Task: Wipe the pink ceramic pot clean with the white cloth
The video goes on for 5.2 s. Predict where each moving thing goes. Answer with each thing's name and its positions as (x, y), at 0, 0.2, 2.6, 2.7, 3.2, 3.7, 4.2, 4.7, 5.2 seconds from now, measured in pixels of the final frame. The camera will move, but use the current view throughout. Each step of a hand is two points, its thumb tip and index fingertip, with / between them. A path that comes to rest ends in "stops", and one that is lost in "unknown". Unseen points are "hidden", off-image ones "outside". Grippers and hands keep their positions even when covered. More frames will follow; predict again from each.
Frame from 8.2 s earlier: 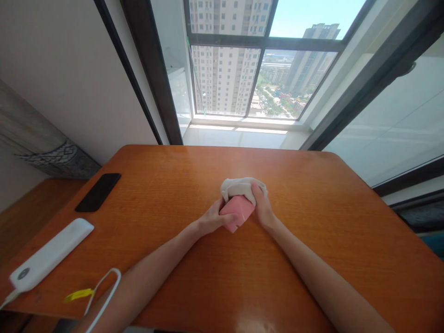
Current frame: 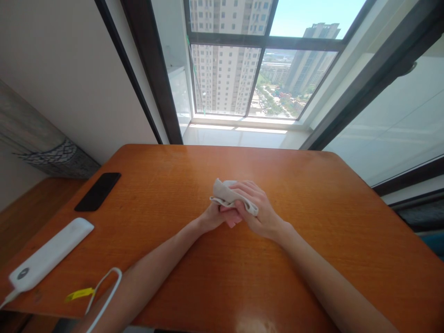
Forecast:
pink ceramic pot: (232, 215) hidden (234, 210) (236, 206) (220, 193) (216, 188) (222, 190) (225, 193) (226, 188)
white cloth: (231, 195) (223, 211) (234, 190) (239, 186) (240, 181) (231, 198) (236, 196) (240, 193) (261, 176)
left hand: (239, 209)/(235, 202) (228, 201)/(229, 201) (233, 206)/(236, 198) (232, 202)/(237, 195) (206, 179)/(222, 182) (210, 183)/(219, 179) (212, 183)/(214, 172) (237, 206)/(229, 176) (236, 201)/(219, 176)
right hand: (235, 203)/(224, 200) (219, 229)/(209, 215) (241, 190)/(229, 195) (250, 181)/(235, 186) (242, 189)/(231, 178) (227, 199)/(215, 199) (247, 179)/(240, 180) (250, 173)/(242, 177) (280, 169)/(273, 166)

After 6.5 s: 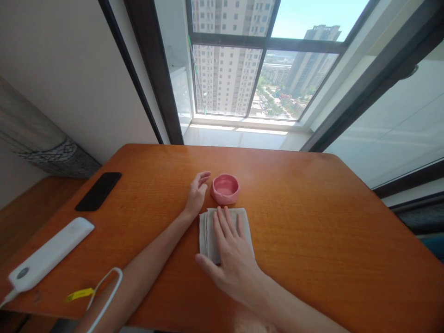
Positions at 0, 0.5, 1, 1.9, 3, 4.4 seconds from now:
pink ceramic pot: (225, 189) (225, 189) (225, 189) (213, 180) (158, 167) (158, 167)
white cloth: (225, 237) (226, 236) (226, 236) (226, 236) (226, 236) (145, 206)
left hand: (207, 187)/(209, 175) (208, 186)/(206, 173) (205, 185)/(202, 174) (217, 191)/(212, 194) (208, 184)/(218, 179) (179, 198)/(181, 176)
right hand: (198, 253)/(210, 211) (248, 182)/(251, 171) stops

